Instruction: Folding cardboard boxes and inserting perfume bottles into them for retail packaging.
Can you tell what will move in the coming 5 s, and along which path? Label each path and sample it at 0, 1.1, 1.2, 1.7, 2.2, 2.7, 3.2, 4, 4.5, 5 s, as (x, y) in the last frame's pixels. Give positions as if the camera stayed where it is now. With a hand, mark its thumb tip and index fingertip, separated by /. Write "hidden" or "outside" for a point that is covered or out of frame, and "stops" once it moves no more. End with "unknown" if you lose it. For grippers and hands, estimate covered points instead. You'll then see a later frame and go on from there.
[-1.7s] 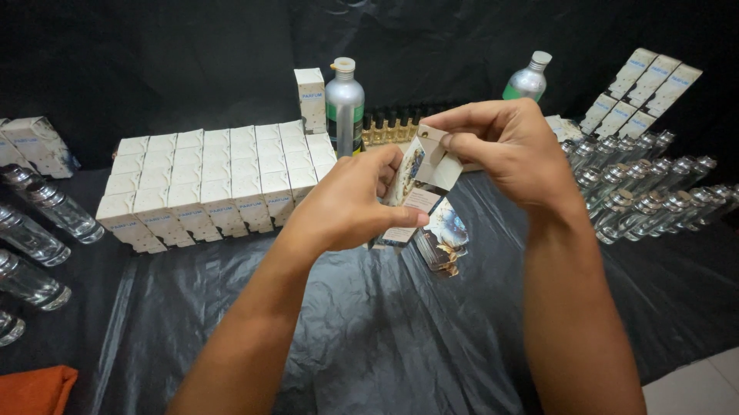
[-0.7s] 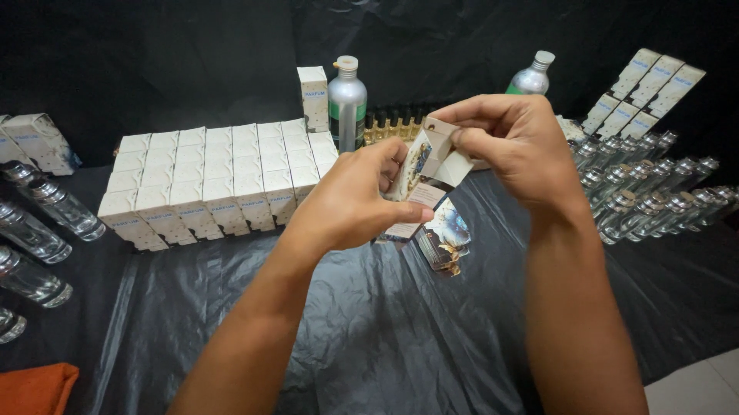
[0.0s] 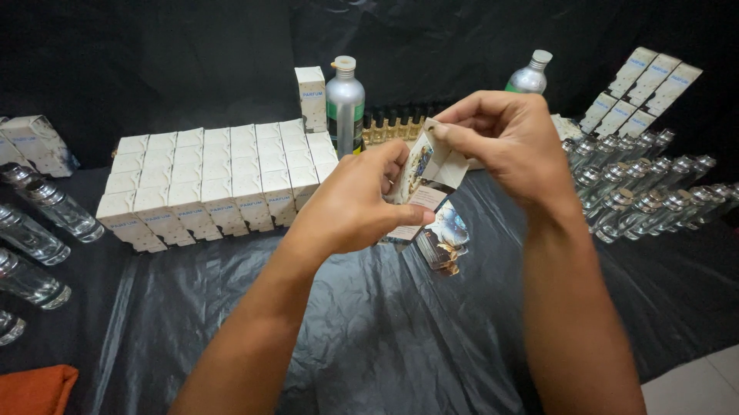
white and blue printed perfume box: (424, 184) (389, 130) (388, 133) (427, 192) (425, 187) (426, 194) stops
left hand: (432, 219)/(413, 188) (416, 145)/(377, 109) (409, 144)/(332, 95) (421, 236)/(419, 185) (434, 219)/(429, 172) (439, 221)/(432, 181) (434, 219)/(428, 181) (439, 221)/(434, 175) (435, 221)/(429, 172) (435, 222)/(428, 182)
right hand: (432, 132)/(434, 128) (413, 190)/(413, 121) (414, 182)/(419, 118) (435, 223)/(422, 131) (444, 121)/(446, 120) (436, 126)/(442, 130) (464, 141)/(436, 121) (433, 130)/(435, 132) (448, 136)/(438, 128) (467, 147)/(435, 128)

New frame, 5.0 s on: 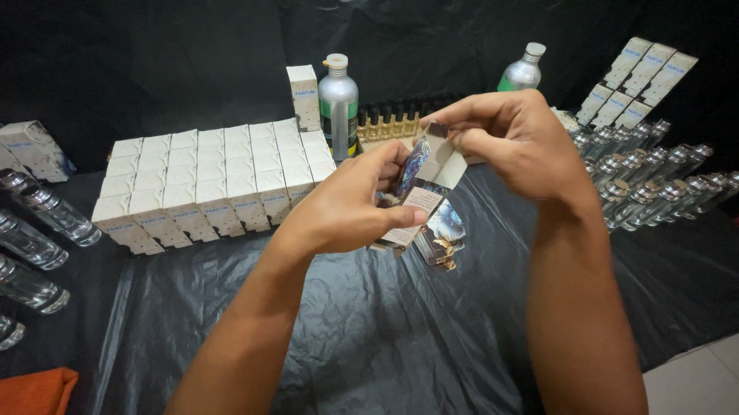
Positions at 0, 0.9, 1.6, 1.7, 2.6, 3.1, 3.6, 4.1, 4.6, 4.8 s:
white and blue printed perfume box: (419, 191) (412, 165) (414, 168) (415, 171) (413, 178) (413, 170) (426, 147) (426, 177) (420, 171) (421, 173)
left hand: (426, 218)/(419, 179) (426, 184)/(393, 110) (430, 179)/(416, 122) (431, 182)/(417, 135) (430, 188)/(400, 136) (429, 164)/(399, 124) (410, 175)/(398, 116) (443, 193)/(420, 160) (436, 189)/(414, 156) (435, 191)/(412, 160)
right hand: (457, 142)/(424, 125) (442, 125)/(440, 107) (449, 129)/(431, 124) (457, 108)/(455, 105) (437, 135)/(438, 130) (434, 160)/(433, 111) (438, 136)/(473, 58) (446, 126)/(460, 91) (443, 117)/(440, 108) (427, 124)/(421, 115)

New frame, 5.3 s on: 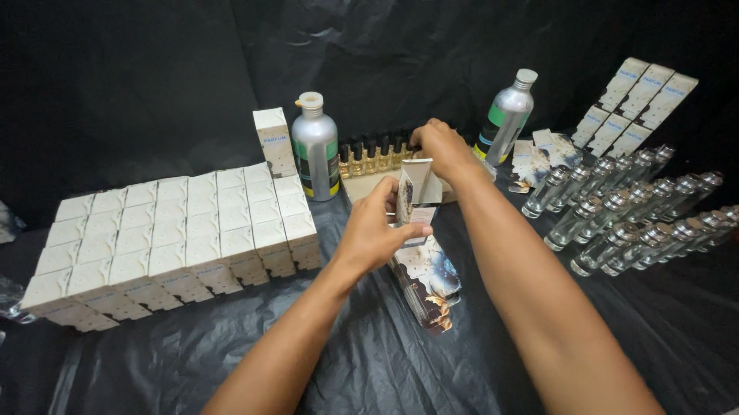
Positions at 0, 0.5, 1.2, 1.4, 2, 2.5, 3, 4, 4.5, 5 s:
white and blue printed perfume box: (417, 207) (399, 227) (357, 283) (354, 286) (345, 296) (341, 299) (342, 302) (336, 298) (336, 301) (214, 145)
small black-capped perfume bottle: hidden (415, 128) (360, 267) (355, 269) hidden hidden hidden hidden hidden hidden
left hand: (432, 232)/(408, 199) (409, 255)/(386, 218) (374, 311)/(346, 268) (370, 314)/(343, 274) (365, 316)/(336, 272) (354, 304)/(320, 260) (348, 301)/(340, 276) (332, 292)/(325, 272) (349, 304)/(318, 260) (227, 146)/(196, 112)
right hand: (419, 156)/(415, 144) (426, 118)/(427, 106) (369, 260)/(366, 241) (356, 283)/(355, 269) (340, 291)/(337, 287) (358, 296)/(348, 272) (361, 255)/(356, 235) (347, 289)/(326, 267) (328, 264)/(358, 263) (301, 141)/(288, 113)

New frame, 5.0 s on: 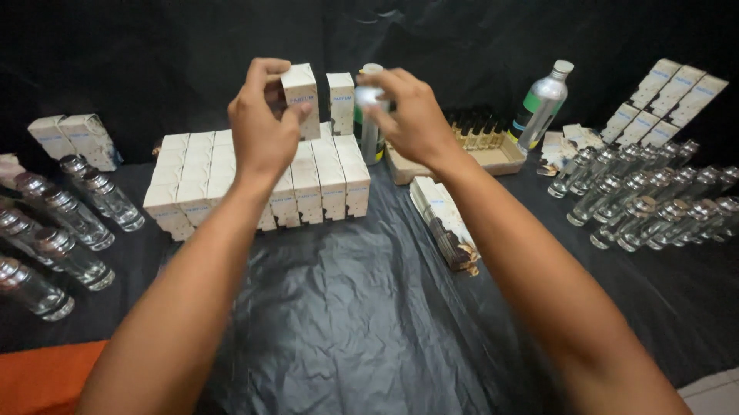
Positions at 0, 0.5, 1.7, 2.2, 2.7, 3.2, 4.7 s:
white and blue printed perfume box: (301, 101) (310, 102) (317, 105) stops
white and blue printed perfume box: (446, 217) (446, 217) (446, 217) (446, 217) (462, 219) (464, 211) (449, 84)
left hand: (308, 105)/(292, 74) (315, 108)/(303, 81) (319, 101)/(307, 67) (440, 180)/(442, 175) (442, 228)/(437, 228) (453, 210)/(446, 196) (432, 114)/(442, 100)
right hand: (364, 107)/(356, 84) (344, 103)/(330, 82) (351, 89)/(343, 70) (447, 187)/(459, 180) (454, 226)/(468, 207) (464, 203)/(467, 195) (458, 110)/(466, 101)

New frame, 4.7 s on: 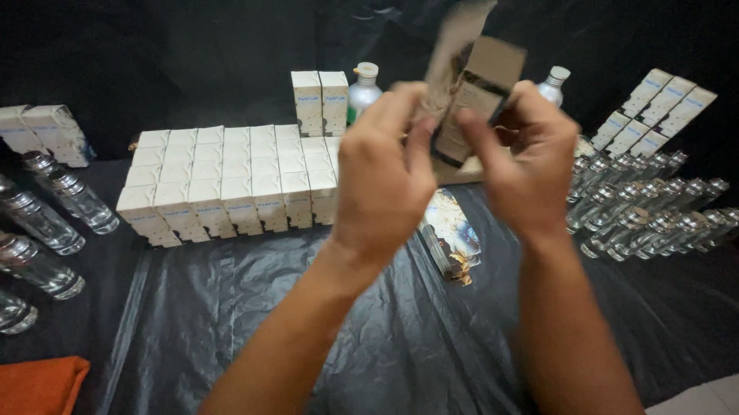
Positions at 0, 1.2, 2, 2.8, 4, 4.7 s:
white and blue printed perfume box: (468, 92) (462, 143) (474, 112) (425, 126) (433, 175) (442, 185)
left hand: (431, 117)/(443, 102) (460, 127)/(450, 107) (446, 110)/(439, 117) (415, 131)/(393, 118) (451, 205)/(425, 166) (452, 216)/(438, 178)
right hand: (458, 113)/(466, 104) (504, 122)/(469, 97) (478, 107)/(496, 117) (429, 153)/(463, 80) (496, 82)/(456, 107) (462, 134)/(448, 123)

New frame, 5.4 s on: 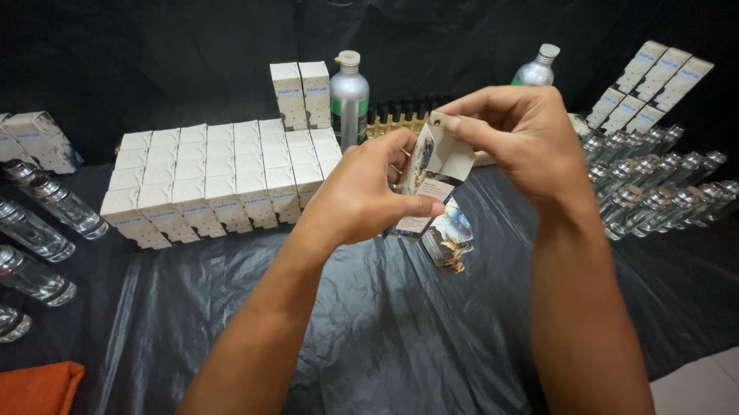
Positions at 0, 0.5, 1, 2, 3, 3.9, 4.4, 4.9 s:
white and blue printed perfume box: (430, 179) (426, 180) (429, 177) (422, 172) (433, 186) (441, 189) stops
left hand: (445, 213)/(426, 173) (437, 213)/(423, 174) (440, 214)/(428, 172) (438, 201)/(426, 151) (427, 224)/(424, 180) (456, 213)/(452, 165) (452, 211)/(445, 158) (452, 209)/(444, 163)
right hand: (445, 122)/(437, 119) (444, 126)/(434, 119) (449, 127)/(436, 118) (457, 112)/(443, 89) (452, 168)/(443, 112) (468, 131)/(454, 113) stops

